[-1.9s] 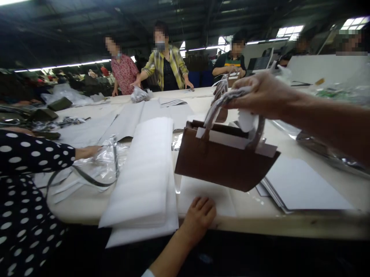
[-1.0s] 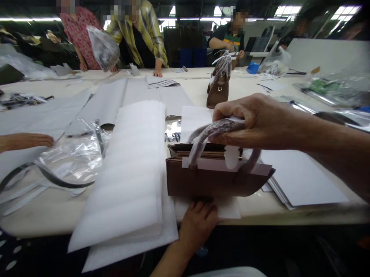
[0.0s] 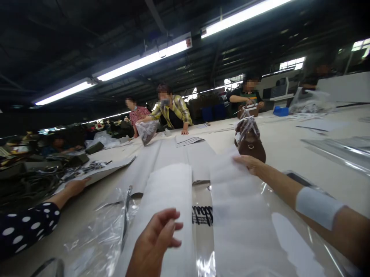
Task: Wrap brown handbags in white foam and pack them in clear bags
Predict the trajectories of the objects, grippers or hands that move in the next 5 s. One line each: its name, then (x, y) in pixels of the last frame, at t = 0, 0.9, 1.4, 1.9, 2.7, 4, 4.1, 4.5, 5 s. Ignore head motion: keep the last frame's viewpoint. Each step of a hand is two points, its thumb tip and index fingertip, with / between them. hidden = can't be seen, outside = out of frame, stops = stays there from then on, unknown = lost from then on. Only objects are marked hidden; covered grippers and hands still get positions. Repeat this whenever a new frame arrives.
white foam strip: (240, 215) (242, 207) (252, 246) outside outside outside outside outside outside
right hand: (231, 158)/(233, 160) (268, 227)/(258, 218) outside unknown

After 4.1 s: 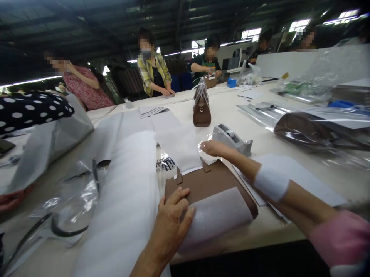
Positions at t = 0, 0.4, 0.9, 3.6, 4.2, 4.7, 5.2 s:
brown handbag: (211, 200) (209, 201) (221, 209) (205, 192) (200, 205) (199, 205) (202, 205)
white foam strip: (215, 215) (204, 219) (206, 217) (201, 193) (197, 203) stops
piece of clear tape: hidden hidden hidden hidden (244, 208) (243, 208) (244, 215)
left hand: (191, 208)/(191, 216) (189, 179)/(185, 175) (224, 171)/(226, 171) (230, 212)/(239, 208) (233, 219)/(243, 210) (236, 220)/(245, 212) (239, 220)/(243, 217)
right hand: (207, 147)/(207, 148) (225, 251)/(212, 230) (224, 254)/(208, 215) (253, 150)/(257, 153) (252, 207)/(248, 215) (245, 208)/(245, 216) (251, 224)/(257, 218)

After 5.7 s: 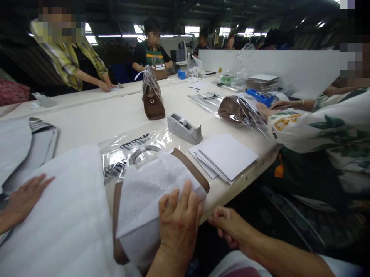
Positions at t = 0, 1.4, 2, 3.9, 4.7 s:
brown handbag: (156, 202) (158, 201) (159, 198) (159, 195) (144, 207)
white foam strip: (153, 200) (153, 205) (159, 196) (159, 195) (146, 206)
left hand: (197, 201)/(194, 199) (130, 221)/(128, 223) (109, 225)/(111, 215) (129, 253)/(133, 243) (129, 256)/(127, 249)
right hand: (208, 217)/(217, 221) (146, 226)/(122, 241) (146, 255)/(129, 240) (178, 164)/(178, 171) (134, 243)/(151, 241)

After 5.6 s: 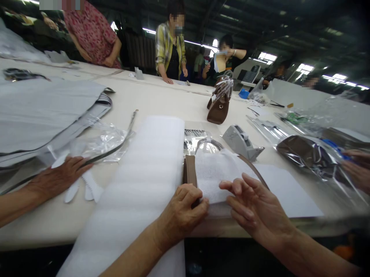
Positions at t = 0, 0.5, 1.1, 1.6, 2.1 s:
brown handbag: (223, 181) (224, 180) (227, 179) (228, 179) (230, 178)
left hand: (204, 209)/(210, 203) (204, 210)/(209, 204) (206, 209)/(206, 212) (206, 208)/(205, 210) (216, 210)/(211, 211)
right hand: (242, 176)/(243, 194) (231, 200)/(223, 211) (230, 202)/(233, 222) (233, 205)/(238, 224) (230, 208)/(238, 225)

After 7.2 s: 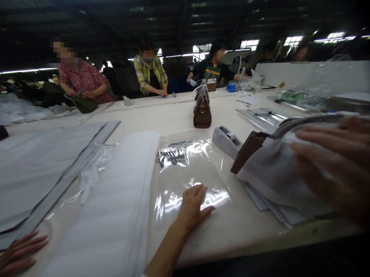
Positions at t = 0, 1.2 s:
brown handbag: (286, 169) (275, 168)
white foam strip: (289, 173) (279, 175)
left hand: (209, 206)/(206, 189) (176, 212)/(177, 204)
right hand: (286, 165)/(286, 148) (205, 200)/(201, 197)

